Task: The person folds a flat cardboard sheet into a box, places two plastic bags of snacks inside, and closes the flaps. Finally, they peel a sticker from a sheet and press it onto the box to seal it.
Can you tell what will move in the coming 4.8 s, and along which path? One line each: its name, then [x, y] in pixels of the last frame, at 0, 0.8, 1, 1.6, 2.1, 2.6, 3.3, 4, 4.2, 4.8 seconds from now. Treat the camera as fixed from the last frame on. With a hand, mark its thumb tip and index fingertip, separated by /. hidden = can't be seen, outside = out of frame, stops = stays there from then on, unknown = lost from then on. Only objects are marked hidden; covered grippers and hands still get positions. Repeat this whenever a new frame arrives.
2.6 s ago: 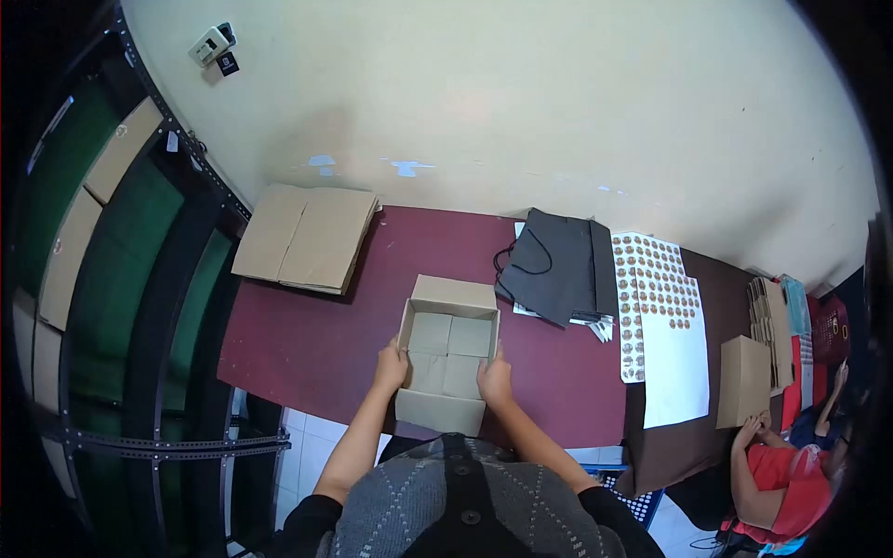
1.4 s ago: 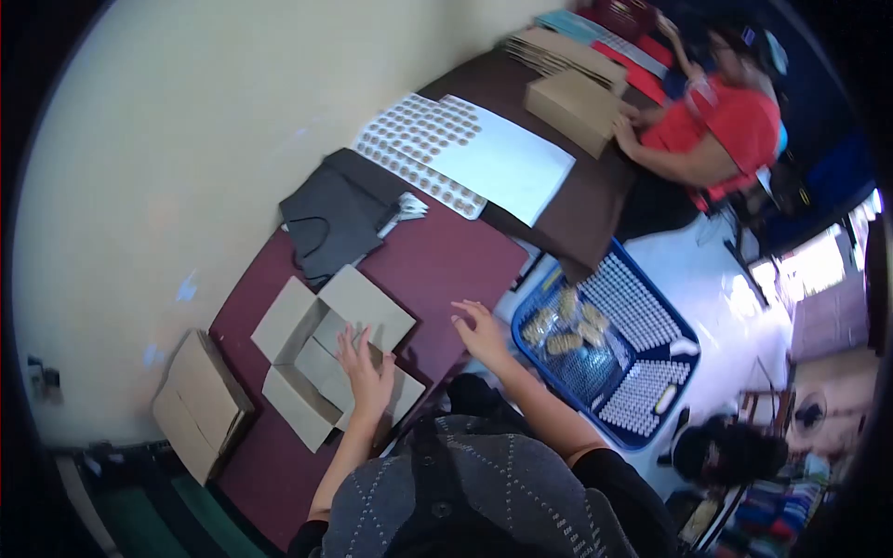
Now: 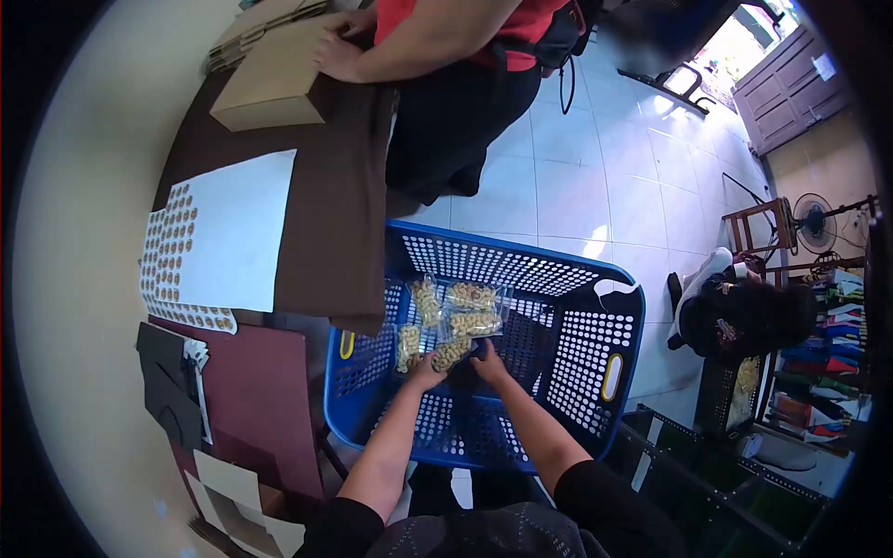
clear bag of snacks: [451, 354] [440, 366] [359, 454] outside outside outside [198, 552] outside outside outside
left hand: [446, 375]/[433, 355] [455, 382]/[423, 361] [397, 449]/[348, 431] outside outside outside [218, 548]/[205, 542] outside/[198, 550] outside/[204, 554] outside/[178, 554]
right hand: [471, 357]/[484, 338] [469, 363]/[464, 355] [429, 421]/[423, 431] outside outside outside [204, 534]/[211, 531] [185, 541]/[186, 537] [196, 551]/[199, 547] [176, 546]/[171, 540]

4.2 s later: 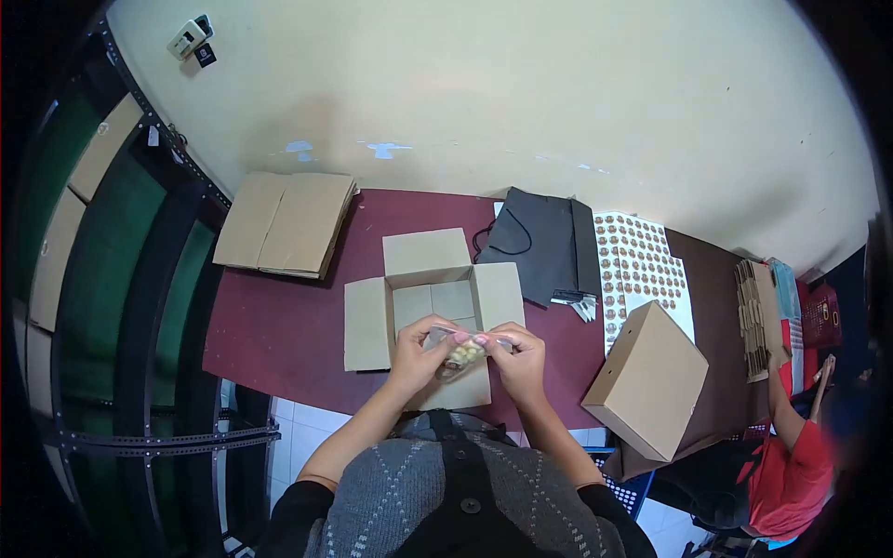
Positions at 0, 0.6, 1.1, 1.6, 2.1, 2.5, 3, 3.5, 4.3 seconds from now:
clear bag of snacks: [463, 354] [499, 305] [481, 355] [481, 362] [454, 329] [425, 323] [428, 314] [413, 315] [417, 317]
left hand: [461, 334]/[461, 335] [477, 361]/[481, 308] [479, 343]/[477, 334] [450, 333]/[462, 317] [469, 342]/[446, 302] [421, 322]/[395, 297] [425, 330]/[425, 311] [425, 343]/[422, 329] [469, 372]/[469, 328]
right hand: [482, 339]/[481, 339] [513, 330]/[513, 315] [493, 331]/[504, 319] [506, 325]/[498, 322] [469, 332]/[476, 308] [449, 324]/[454, 297] [432, 331]/[437, 314] [431, 333]/[428, 316] [503, 367]/[533, 343]

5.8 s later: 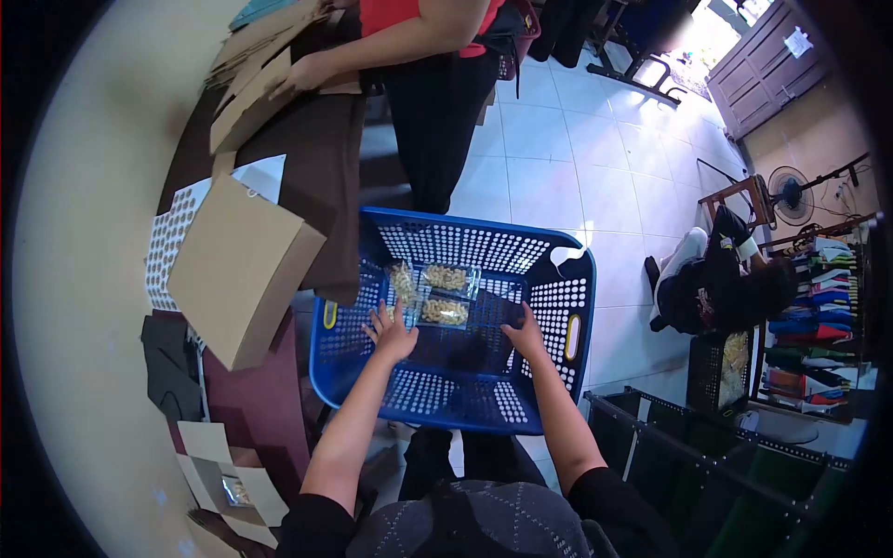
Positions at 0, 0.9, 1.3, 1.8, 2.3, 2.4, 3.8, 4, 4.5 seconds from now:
clear bag of snacks: [445, 311] [444, 306] [316, 382] [234, 519] [226, 542] [221, 536] [195, 508] [192, 502] [188, 485]
left hand: [416, 331]/[396, 299] [431, 312]/[427, 307] [304, 412]/[297, 382] [237, 538]/[219, 513] [227, 556]/[217, 543] [221, 549]/[215, 538] [197, 522]/[182, 513] [184, 516]/[185, 515] [190, 531]/[186, 520]
right hand: [500, 329]/[525, 303] [453, 307]/[458, 305] [329, 414]/[338, 390] [266, 537]/[245, 525] [226, 552]/[210, 530] [217, 544]/[212, 532] [168, 507]/[168, 505] [176, 506]/[181, 505] [166, 487]/[172, 483]

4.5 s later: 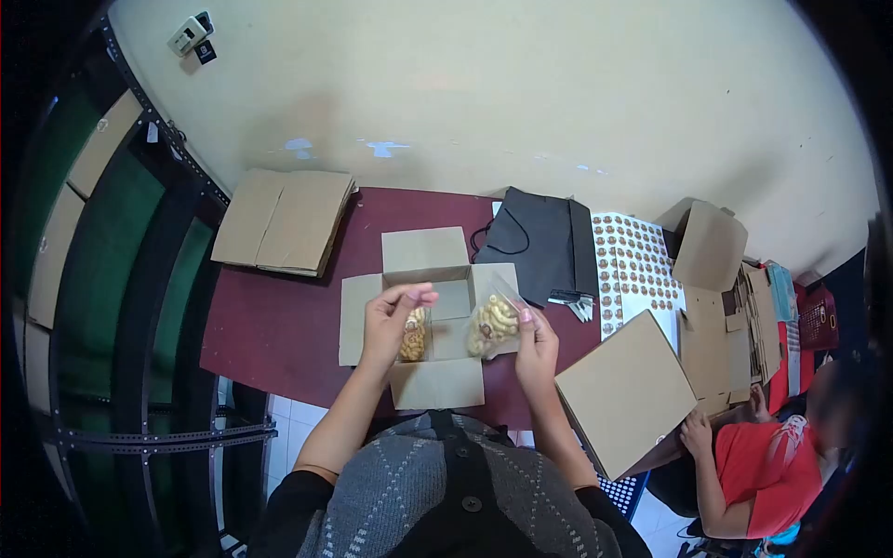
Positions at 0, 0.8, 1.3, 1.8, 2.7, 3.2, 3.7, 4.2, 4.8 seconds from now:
clear bag of snacks: [414, 335] [414, 335] [414, 335] [407, 314] [411, 315] stops
clear bag of snacks: [494, 321] [412, 371] [448, 325] [439, 323] stops
left hand: [427, 299]/[439, 291] [387, 334]/[407, 330] [397, 308]/[395, 280] [412, 343]/[418, 323] [407, 344]/[415, 314] [467, 377]/[477, 340] [495, 521]/[523, 514] [548, 520]/[565, 513] [569, 495]/[585, 494]
right hand: [521, 315]/[507, 307] [428, 336]/[418, 328] [441, 315]/[446, 311] [428, 338]/[452, 310] [428, 328]/[430, 311] [479, 386]/[486, 368] [511, 546]/[523, 543] outside [561, 507]/[555, 498]

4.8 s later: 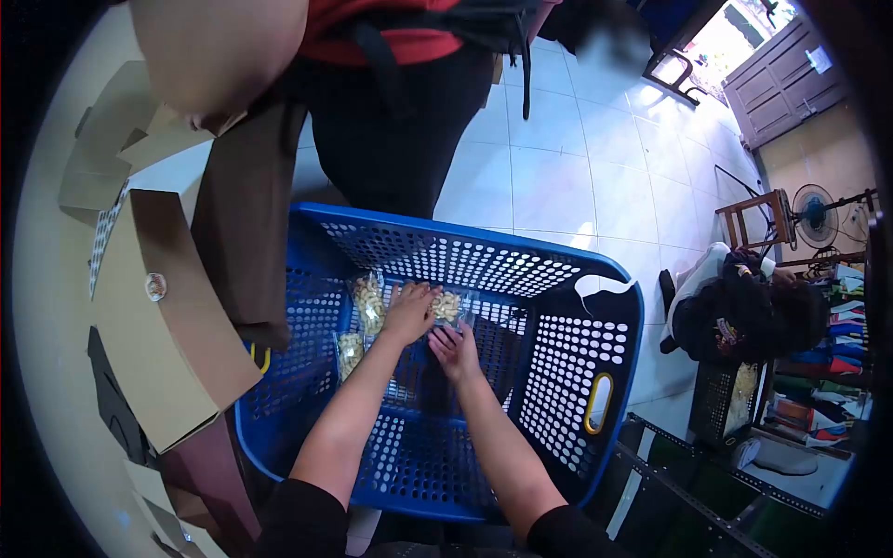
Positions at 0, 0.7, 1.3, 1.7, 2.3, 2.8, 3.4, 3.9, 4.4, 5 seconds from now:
clear bag of snacks: [444, 304] [297, 466] outside hidden hidden hidden hidden outside outside hidden
left hand: [430, 312]/[432, 281] [329, 503]/[289, 442] unknown
right hand: [456, 321]/[442, 327] [326, 461]/[319, 440] outside unknown

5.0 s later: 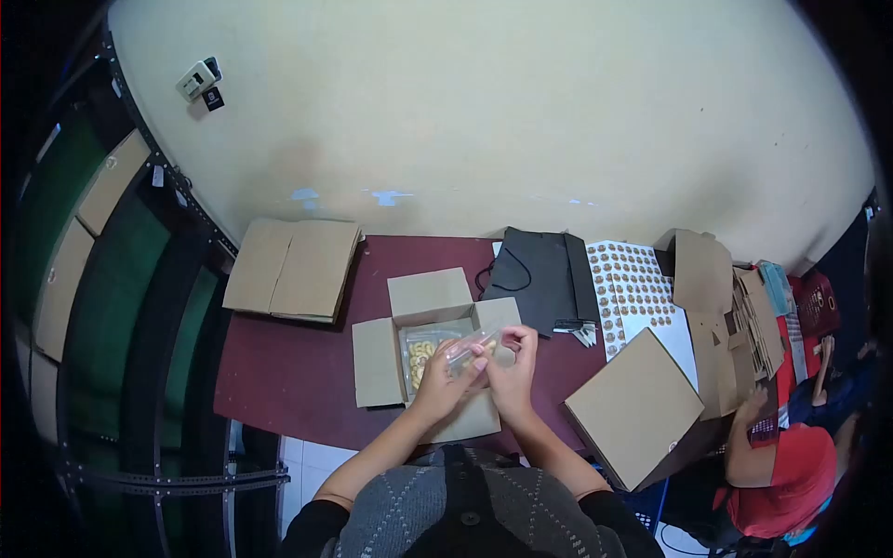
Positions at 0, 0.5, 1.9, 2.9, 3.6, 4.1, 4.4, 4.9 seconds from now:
clear bag of snacks: [474, 353] [495, 367] [446, 348] [458, 368] stops
clear bag of snacks: [595, 489] [595, 489] [595, 489] [595, 489] [596, 490] [593, 492] [589, 492] [584, 533]
left hand: [483, 364]/[479, 341] [477, 355]/[485, 348] [445, 374]/[449, 348] [593, 531]/[604, 530] [585, 491]/[595, 474] [577, 505]/[587, 487] [577, 503]/[587, 492] [558, 539]/[578, 527]
right hand: [480, 348]/[493, 330] [522, 344]/[504, 342] [456, 364]/[461, 343] [592, 538]/[607, 533] [573, 508]/[578, 511] [579, 506]/[572, 506] [570, 500]/[566, 502] [580, 533]/[575, 530]

